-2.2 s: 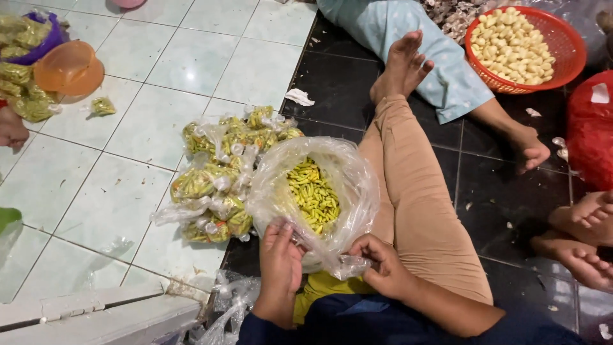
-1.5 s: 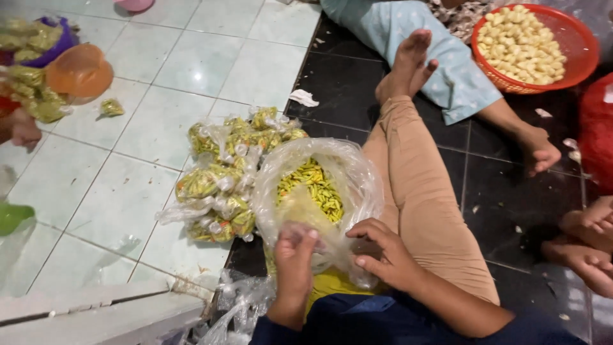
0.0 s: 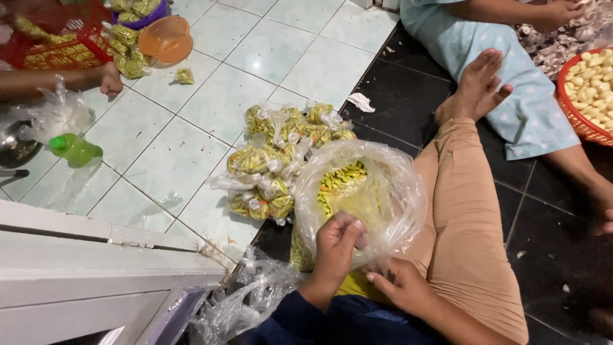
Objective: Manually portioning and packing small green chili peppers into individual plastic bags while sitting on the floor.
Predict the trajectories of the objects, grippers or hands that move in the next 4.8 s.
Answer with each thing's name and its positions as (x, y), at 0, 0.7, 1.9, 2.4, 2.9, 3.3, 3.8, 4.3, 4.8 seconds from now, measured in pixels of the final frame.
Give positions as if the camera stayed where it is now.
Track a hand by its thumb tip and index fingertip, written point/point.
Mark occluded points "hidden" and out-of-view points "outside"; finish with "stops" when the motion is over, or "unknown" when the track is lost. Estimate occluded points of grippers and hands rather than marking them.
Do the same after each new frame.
small clear plastic bag: (369, 240) (390, 259) (382, 239) (407, 223) (427, 201) (374, 241) (366, 230) (369, 230) (373, 270)
left hand: (356, 224)/(359, 227) (398, 283)/(390, 257) (380, 251)/(384, 254) (379, 271)/(381, 276) (330, 220)/(317, 203) (369, 244)/(368, 239) (366, 248)/(341, 219) (367, 250)/(364, 252) (357, 256)/(359, 266)
right hand: (373, 279)/(377, 277) (402, 249)/(391, 264) (408, 221)/(404, 228) (418, 218)/(405, 209) (423, 201)/(436, 192) (372, 265)/(381, 245) (376, 258)/(388, 260) (379, 261)/(391, 252) (386, 269)/(390, 276)

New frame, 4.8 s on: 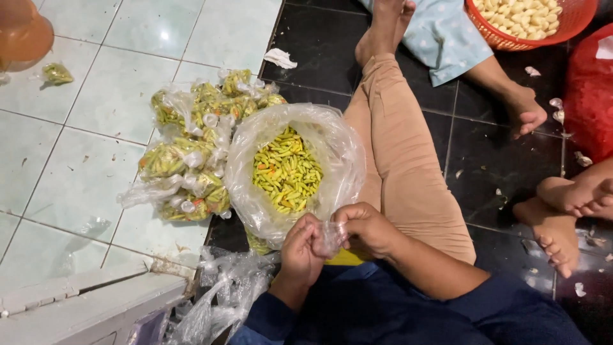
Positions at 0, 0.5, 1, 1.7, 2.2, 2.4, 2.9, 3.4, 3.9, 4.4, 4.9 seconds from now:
small clear plastic bag: (329, 235) (326, 213) (330, 210) (344, 216) (333, 211) (335, 211) (332, 215) (336, 212) (346, 210) (324, 216) (281, 223)
left hand: (309, 226)/(314, 235) (306, 219)/(310, 223) (314, 214)/(315, 213) (346, 230)/(344, 216) (327, 227)/(317, 196) (319, 226)/(321, 195) (311, 219)/(317, 195) (325, 220)/(326, 207) (373, 287)/(362, 240) (307, 234)/(310, 222) (256, 237)/(257, 228)
right hand: (340, 230)/(345, 236) (343, 231)/(333, 198) (358, 225)/(349, 203) (359, 212)/(357, 210) (351, 225)/(356, 222) (353, 223)/(358, 221) (350, 227)/(354, 223) (351, 225)/(355, 220) (356, 231)/(358, 228) (349, 235)/(355, 227) (403, 11)/(393, 4)

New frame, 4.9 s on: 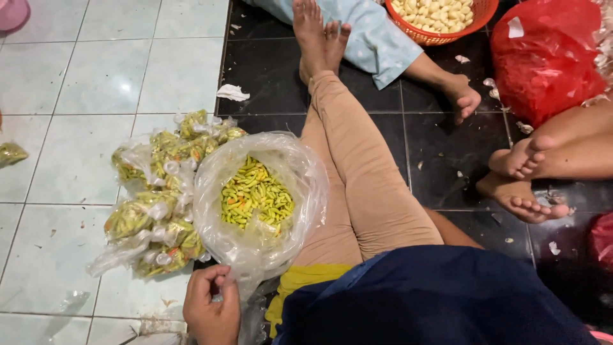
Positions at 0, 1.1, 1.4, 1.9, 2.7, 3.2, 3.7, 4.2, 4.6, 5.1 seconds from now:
small clear plastic bag: (251, 259) (269, 249) (246, 237) (213, 235) (263, 225) (256, 216) (228, 234) (226, 233) (258, 221) (263, 219)
handful of green chilies: hidden hidden hidden hidden hidden hidden hidden (280, 194) (243, 201) (246, 201)
left hand: (229, 279)/(227, 270) (288, 276)/(249, 216) (273, 254)/(245, 216) (256, 238)/(205, 215) (288, 218)/(257, 204) (277, 216)/(246, 205) (253, 220)/(209, 220) (252, 221)/(212, 221) (281, 214)/(244, 205) (284, 213)/(247, 199)
right hand: (328, 32)/(317, 27) (290, 22)/(280, 26) (265, 148)/(262, 156) (286, 243)/(280, 232) (256, 208)/(247, 212) (261, 187)/(241, 190) (274, 233)/(258, 206) (287, 206)/(277, 197) (255, 210)/(239, 199) (247, 201)/(239, 201)

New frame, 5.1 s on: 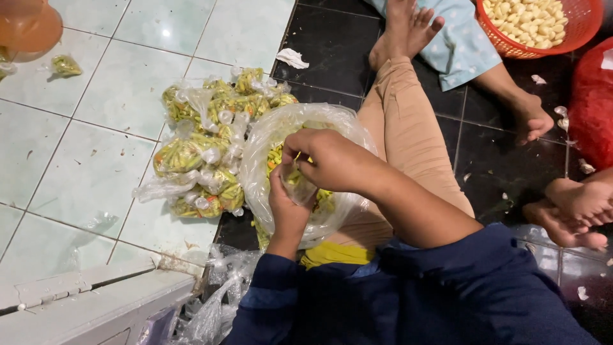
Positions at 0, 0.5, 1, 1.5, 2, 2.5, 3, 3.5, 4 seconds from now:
small clear plastic bag: (298, 187) (304, 181) (307, 196) (313, 196) (317, 197) (311, 197) (308, 195) (301, 196) (299, 177)
single green chili pepper: hidden (227, 228) (233, 230) (237, 231) (307, 199) (302, 188) hidden hidden hidden
left hand: (320, 187)/(288, 164) (321, 185)/(288, 157) (223, 229)/(224, 223) (239, 237)/(236, 234) (308, 208)/(305, 201) (302, 195)/(298, 190) (291, 199)/(298, 180) (324, 227)/(292, 163) (292, 193)/(276, 161)
right hand: (301, 163)/(292, 161) (322, 180)/(310, 160) (325, 189)/(319, 167) (328, 192)/(322, 171) (328, 194)/(322, 173) (320, 190)/(328, 192) (322, 187)/(326, 193) (318, 182)/(319, 187) (324, 174)/(323, 173)

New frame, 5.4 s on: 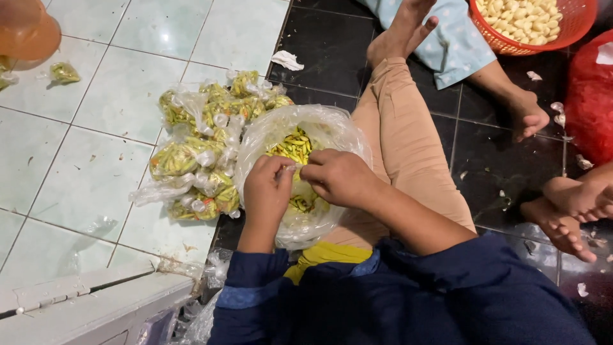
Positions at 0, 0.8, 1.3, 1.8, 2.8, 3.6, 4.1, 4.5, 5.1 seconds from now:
small clear plastic bag: (300, 184) (275, 181) (292, 180) (297, 178) (277, 184) (279, 188) (294, 181) (292, 178) (296, 182)
handful of green chilies: hidden (305, 188) (316, 142) (300, 158) hidden hidden hidden hidden hidden
handful of green chilies: hidden hidden hidden hidden hidden (306, 184) (298, 165) (288, 163) hidden
left hand: (294, 173)/(291, 162) (261, 164)/(257, 166) (280, 168)/(282, 171) (280, 167)/(281, 165) (256, 179)/(257, 176) (263, 179)/(264, 176) (280, 166)/(279, 164) (275, 168)/(274, 165) (278, 173)/(276, 170)
right hand: (313, 181)/(311, 174) (314, 200)/(309, 194) (306, 153)/(307, 136) (299, 162)/(286, 151) (330, 193)/(329, 191) (314, 191)/(309, 185) (298, 170)/(292, 161) (293, 162)/(280, 157) (301, 201)/(291, 164)

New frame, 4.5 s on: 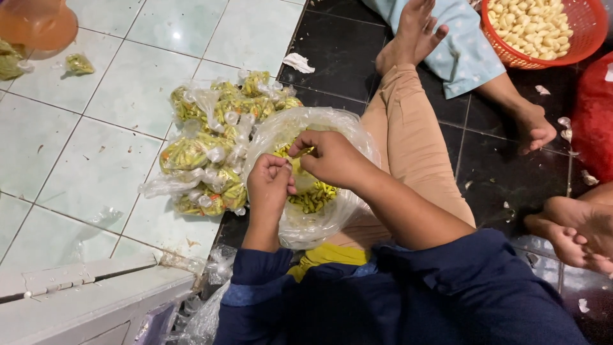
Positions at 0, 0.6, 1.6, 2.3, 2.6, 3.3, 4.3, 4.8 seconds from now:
small clear plastic bag: (303, 177) (306, 181) (372, 215) (396, 226) (400, 249) (345, 220) (362, 210) (361, 209)
left hand: (286, 166)/(285, 163) (290, 171)/(287, 168) (379, 224)/(379, 217) (393, 245)/(391, 243) (403, 270)/(404, 262) (339, 225)/(338, 223) (356, 207)/(361, 205) (354, 204)/(355, 199)
right hand: (306, 161)/(293, 156) (311, 200)/(303, 163) (366, 202)/(355, 198) (414, 176)/(398, 186) (427, 190)/(400, 207) (382, 225)/(383, 224) (375, 218)/(375, 225) (358, 218)/(365, 213)

